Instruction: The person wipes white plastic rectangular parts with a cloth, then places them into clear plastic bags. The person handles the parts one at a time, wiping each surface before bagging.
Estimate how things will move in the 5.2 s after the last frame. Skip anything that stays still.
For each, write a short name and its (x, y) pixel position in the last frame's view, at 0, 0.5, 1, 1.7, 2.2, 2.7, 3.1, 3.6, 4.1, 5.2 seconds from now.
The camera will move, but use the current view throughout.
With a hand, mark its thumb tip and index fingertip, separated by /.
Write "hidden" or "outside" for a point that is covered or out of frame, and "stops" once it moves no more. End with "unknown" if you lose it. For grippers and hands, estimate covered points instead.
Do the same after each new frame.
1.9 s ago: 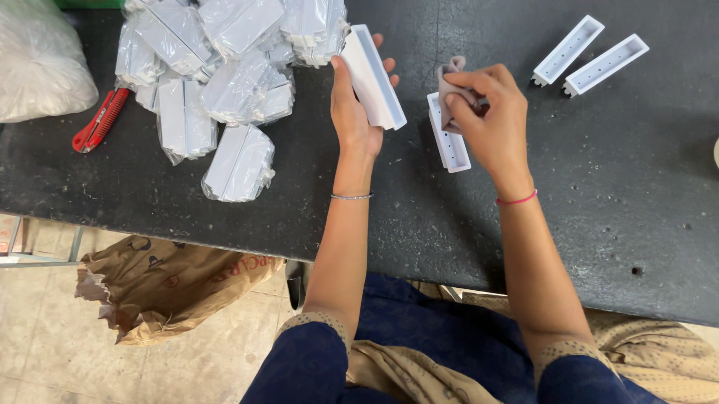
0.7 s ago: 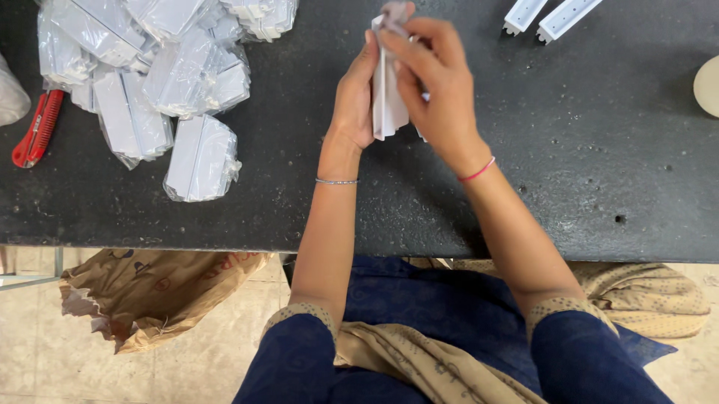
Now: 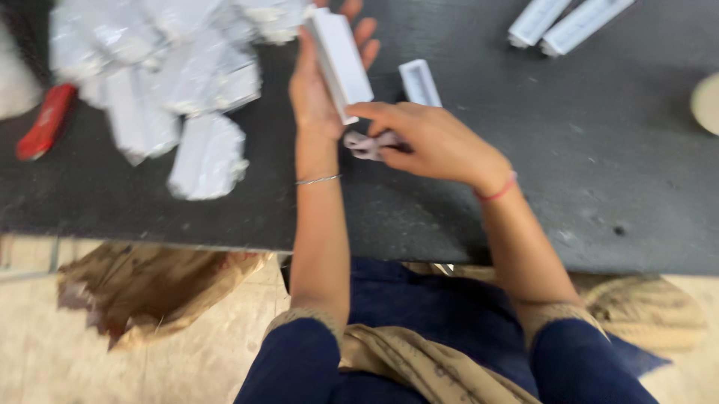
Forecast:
grey wiping cloth: (371, 144) (416, 85) (435, 67) (470, 61) (450, 52) (442, 21) (379, 138) (457, 35) (393, 79) (382, 89)
white rectangular plastic part: (340, 64) (393, 20) (401, 11) (499, 30) stops
white rectangular plastic part: (421, 88) (421, 88) (421, 88) (421, 88) (444, 85) (438, 80) (367, 55) (403, 67) (379, 39) (347, 77)
left hand: (297, 33)/(324, 0) (350, 44)/(349, 5) (367, 42)/(344, 9) (398, 71)/(382, 67) (412, 82)/(399, 88) (406, 55)/(414, 34) (344, 33)/(357, 6) (374, 39)/(392, 14) (351, 36)/(352, 8) (315, 43)/(320, 34)
right hand: (384, 153)/(354, 113) (420, 96)/(421, 68) (426, 74)/(435, 52) (473, 59)/(487, 34) (455, 56)/(456, 30) (453, 43)/(453, 16) (407, 122)/(380, 120) (458, 37)/(461, 6) (390, 99)/(385, 70) (386, 97)/(381, 69)

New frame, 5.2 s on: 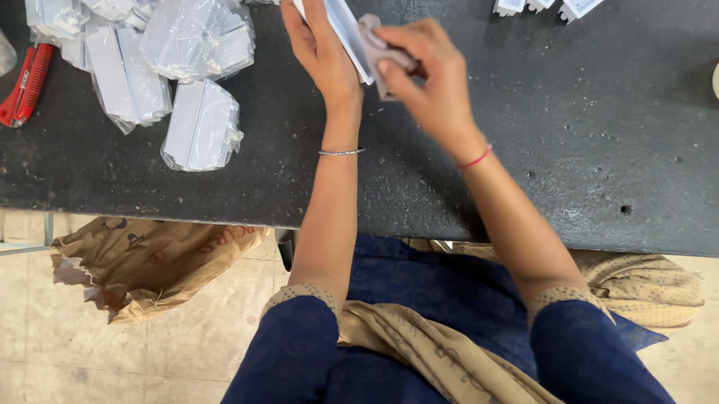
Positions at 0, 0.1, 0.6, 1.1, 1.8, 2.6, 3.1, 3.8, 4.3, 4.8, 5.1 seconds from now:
grey wiping cloth: (385, 54) (378, 59) (387, 46) (432, 21) (373, 77) (659, 10) (635, 9) outside (483, 3) outside outside
white rectangular plastic part: (348, 37) (340, 33) (339, 35) (365, 33) (359, 33) (400, 45) outside outside stops
white rectangular plastic part: (582, 8) (582, 8) (582, 8) (582, 8) (582, 8) (582, 8) (582, 8) (582, 8) (582, 8) outside outside
left hand: (313, 2)/outside (306, 5)/outside (293, 7)/outside outside outside (392, 9)/outside outside outside outside outside outside
right hand: (389, 64)/(384, 32) (378, 73)/(373, 43) (386, 63)/(385, 37) (431, 22)/outside (383, 83)/(359, 70) outside (645, 0)/outside outside (501, 21)/outside (567, 22)/(572, 16) (578, 10)/(583, 5)

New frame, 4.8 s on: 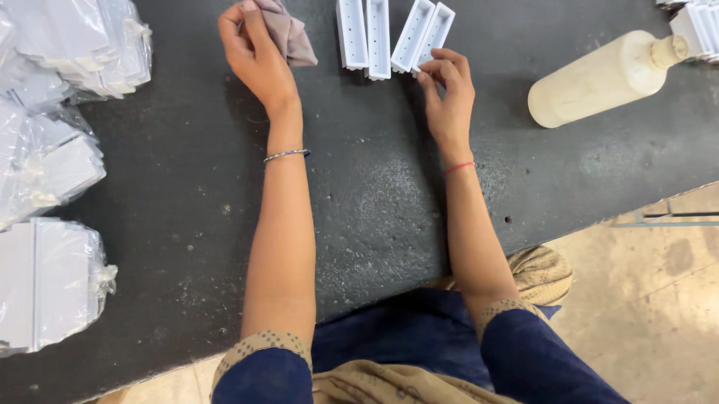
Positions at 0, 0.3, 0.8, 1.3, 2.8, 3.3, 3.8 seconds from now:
grey wiping cloth: (285, 34) (288, 29) (289, 19) (291, 16) (293, 36) stops
white rectangular plastic part: (379, 37) (379, 37) (379, 37) (379, 37) hidden outside outside
white rectangular plastic part: (412, 35) (412, 35) (415, 29) (406, 36) hidden outside outside
white rectangular plastic part: (434, 39) (431, 38) (436, 24) (425, 25) hidden outside outside
left hand: (246, 11)/(258, 13) (245, 6)/(259, 9) outside/(260, 0) outside (254, 13)/(265, 13) stops
right hand: (422, 74)/(424, 69) (429, 66)/(431, 61) (426, 38)/(438, 25) (408, 36)/(426, 27) unknown

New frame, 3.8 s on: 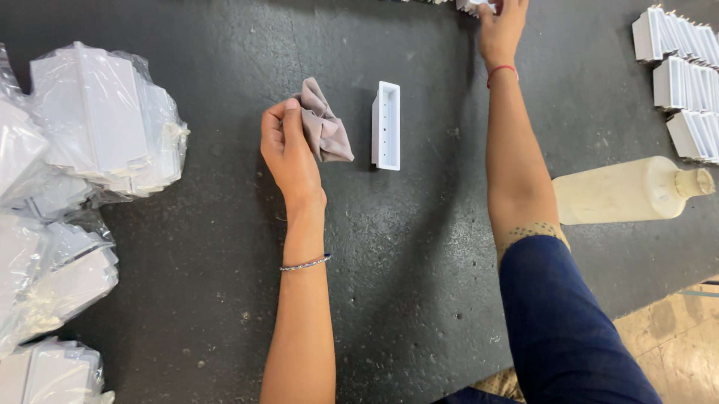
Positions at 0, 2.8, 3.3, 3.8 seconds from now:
grey wiping cloth: (324, 125) hidden hidden (252, 121)

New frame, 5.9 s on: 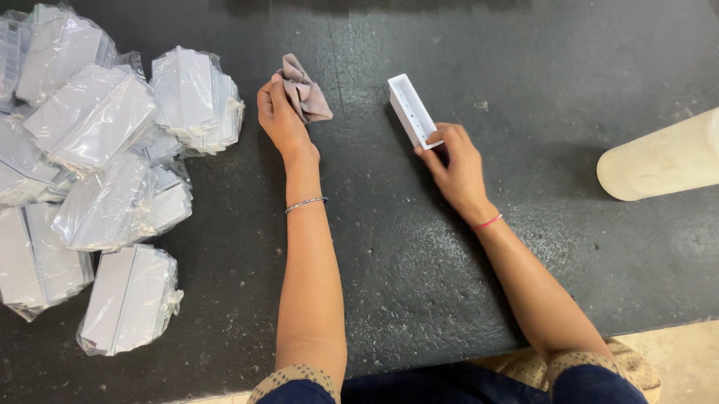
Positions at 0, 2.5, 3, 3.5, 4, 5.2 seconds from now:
grey wiping cloth: (304, 92) (305, 109) (305, 109) (313, 105) (314, 93) (391, 129)
left hand: (273, 79)/(286, 77) (277, 90)/(285, 90) (276, 91)/(285, 92) (282, 89)/(292, 90) (282, 78)/(293, 75) (372, 113)/(375, 111)

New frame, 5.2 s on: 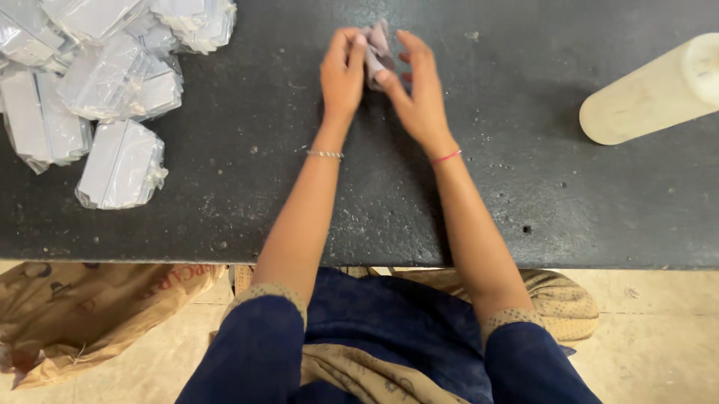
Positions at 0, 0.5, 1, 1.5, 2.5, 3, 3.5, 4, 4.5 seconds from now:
grey wiping cloth: (377, 54) (383, 62) (388, 62) (392, 73) (378, 74) (415, 58) (395, 71) (398, 63) (387, 61)
left hand: (360, 36)/(365, 36) (386, 62)/(381, 39) (386, 66)/(378, 38) (390, 79)/(394, 53) (367, 44)/(389, 42) (399, 49)/(404, 42) (400, 61)/(392, 48) (388, 60)/(389, 44) (386, 54)/(383, 42)
right hand: (388, 76)/(406, 38) (381, 85)/(396, 31) (380, 96)/(403, 29) (395, 75)/(404, 37) (372, 93)/(380, 46) (423, 52)/(415, 34) (410, 68)/(405, 38) (391, 76)/(401, 54) (384, 79)/(390, 50)

